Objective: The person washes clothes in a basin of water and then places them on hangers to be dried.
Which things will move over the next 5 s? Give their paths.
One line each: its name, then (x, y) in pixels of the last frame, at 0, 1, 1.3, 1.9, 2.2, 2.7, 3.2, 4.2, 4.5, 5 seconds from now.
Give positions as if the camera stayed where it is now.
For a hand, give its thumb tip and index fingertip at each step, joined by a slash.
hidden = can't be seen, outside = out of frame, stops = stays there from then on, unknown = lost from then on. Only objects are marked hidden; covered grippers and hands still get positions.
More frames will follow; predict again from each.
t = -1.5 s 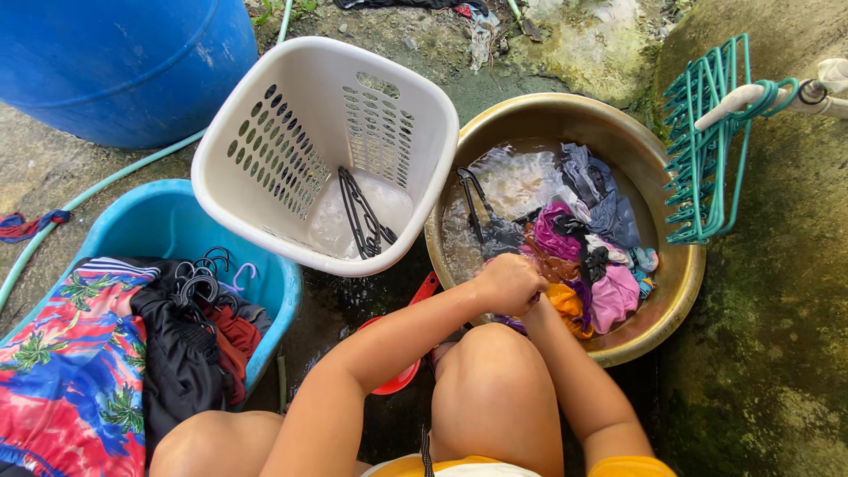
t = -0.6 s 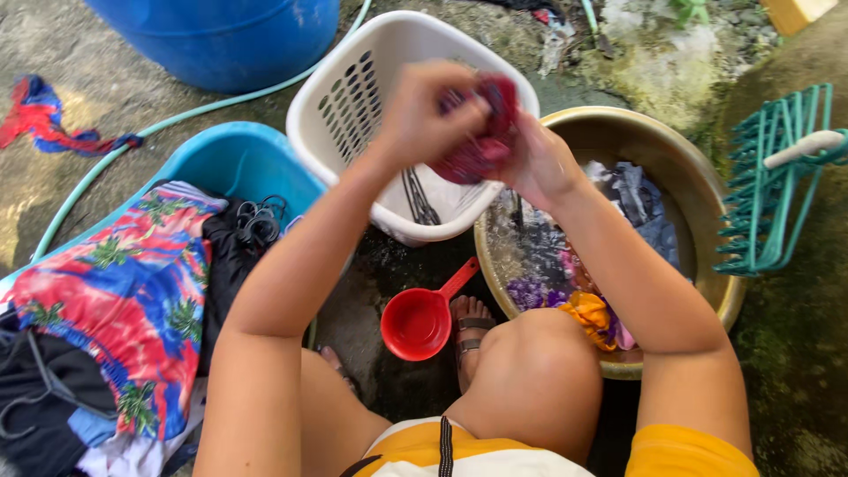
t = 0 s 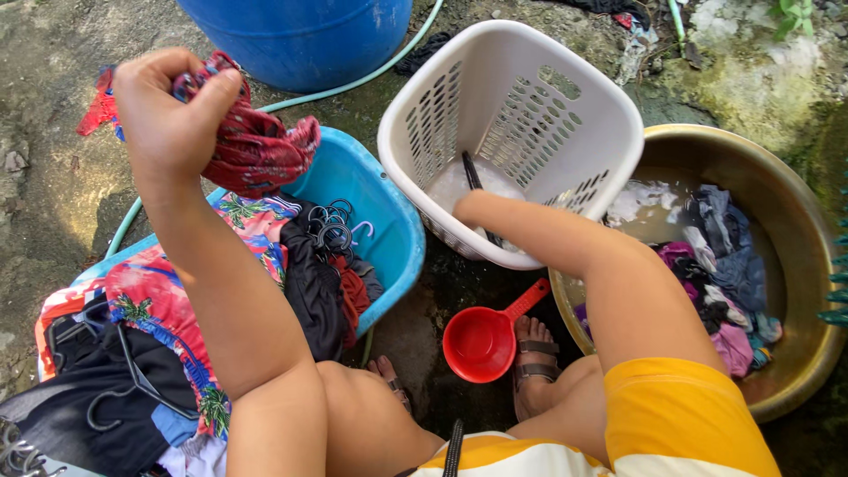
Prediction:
red patterned underwear: (252, 143) (275, 174) (304, 194) (278, 203) (321, 202) (428, 195) (469, 195) (340, 226) (344, 227) (359, 216)
black plastic hanger: (473, 179) (542, 114) (436, 150) (368, 165) (412, 170) (524, 181) (547, 149) (347, 148) (358, 146) (386, 133)
left hand: (225, 85)/(202, 100) (272, 126)/(250, 127) (303, 110)/(330, 111) (262, 115)/(291, 121) (313, 120)/(350, 134) (451, 125)/(477, 144) (480, 93)/(497, 125) (329, 212)/(327, 160) (341, 193)/(325, 172) (358, 203)/(339, 147)
right hand: (461, 223)/(462, 222) (622, 105)/(599, 79) (541, 113)/(517, 92) (628, 300)/(610, 267) (802, 368)/(801, 312) (782, 322)/(782, 252) (551, 177)/(553, 158) (327, 166)/(345, 159) (331, 171)/(355, 163) (362, 148)/(378, 132)

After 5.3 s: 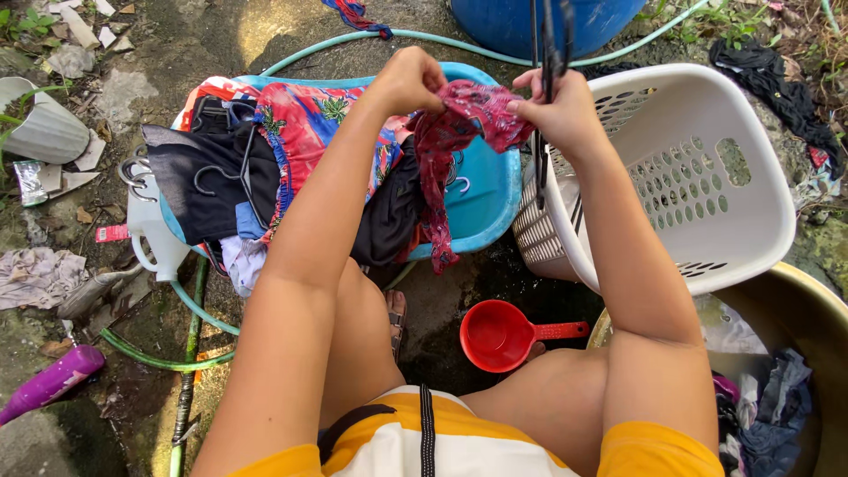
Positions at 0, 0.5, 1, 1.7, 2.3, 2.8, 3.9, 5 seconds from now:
red patterned underwear: (457, 130) (443, 132) (449, 129) (455, 166) (432, 141) (431, 142) (407, 119) (452, 94)
black plastic hanger: (546, 73) (555, 74) (535, 70) (561, 56) (524, 59) (467, 123) (441, 52) (548, 4)
left hand: (439, 106)/(441, 87) (424, 75)/(417, 90) (400, 94)/(417, 43) (471, 78)/(493, 66) (371, 51)/(396, 44) (339, 36)/(359, 30) (332, 30)/(315, 6) outside
right hand: (513, 107)/(531, 95) (524, 96)/(549, 90) (504, 124)/(532, 123) (638, 30)/outside (549, 65)/(519, 90) (481, 140)/(495, 163) (558, 140)/(549, 146) (627, 88)/(634, 67)

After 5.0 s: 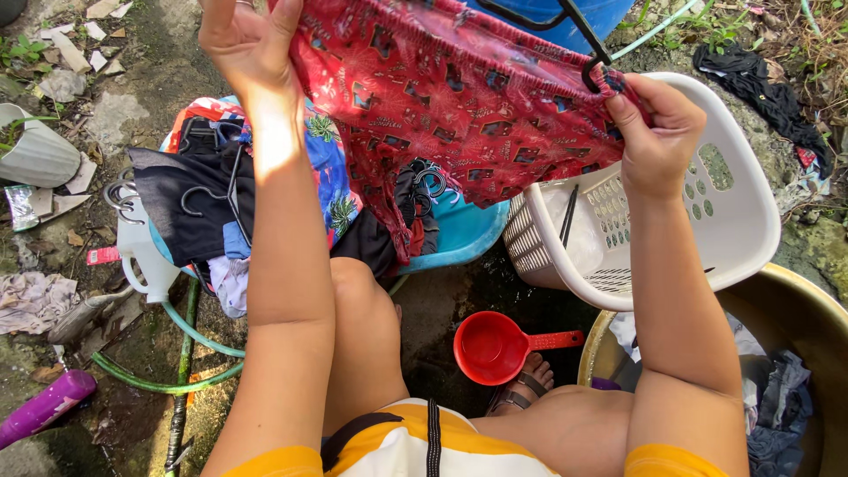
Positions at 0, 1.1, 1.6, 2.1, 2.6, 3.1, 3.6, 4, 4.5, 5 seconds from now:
red patterned underwear: (444, 106) (533, 81) (352, 80) (356, 82) (317, 120) (315, 158) stops
black plastic hanger: (530, 20) hidden hidden (386, 77) (287, 153) stops
orange and purple underwear: (653, 382) (653, 382) (653, 382) (653, 382) (653, 382) (653, 382) (658, 416) (725, 425) (801, 448) (763, 428)
left hand: outside (413, 133)/(388, 38) (260, 45)/(243, 28) (316, 112)/(308, 82) (392, 60)/(378, 22) (501, 137)/(529, 106) (670, 376)/(686, 375) (631, 412)/(682, 370) (698, 416)/(739, 389) (753, 426)/(729, 410)
right hand: (611, 98)/(618, 78) (618, 34)/outside (413, 65)/(415, 41) (378, 104)/(385, 87) (332, 233)/(326, 210) (565, 209)/(561, 183) (616, 418)/(661, 429) (703, 423)/(704, 428) (794, 450)/(784, 439) (731, 423)/(710, 403)

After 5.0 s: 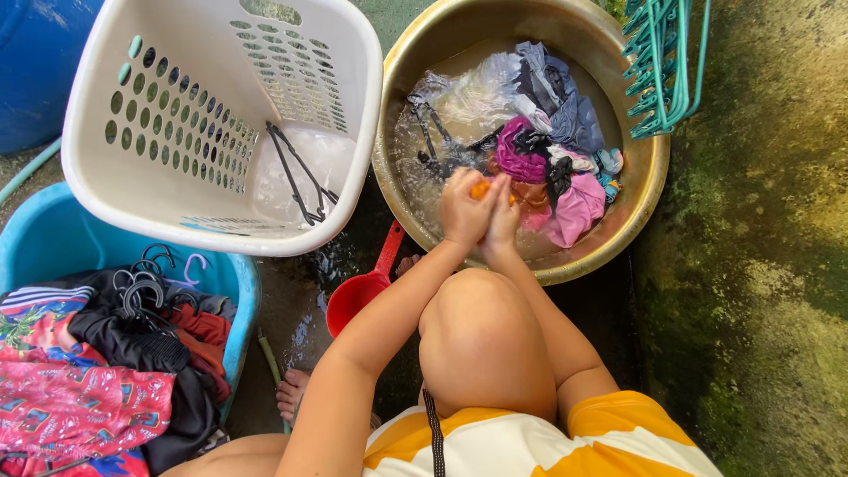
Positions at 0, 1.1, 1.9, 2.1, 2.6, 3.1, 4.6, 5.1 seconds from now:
orange and purple underwear: (485, 192) outside outside outside outside outside outside outside
black plastic hanger: (301, 175) (296, 189) (317, 155) (301, 77) (154, 130) outside outside outside
left hand: (499, 181)/(483, 188) outside outside outside outside outside outside outside
right hand: (510, 179)/(490, 182) (230, 169)/(223, 170) (298, 152)/(305, 148) (229, 73)/(241, 69) outside outside outside outside

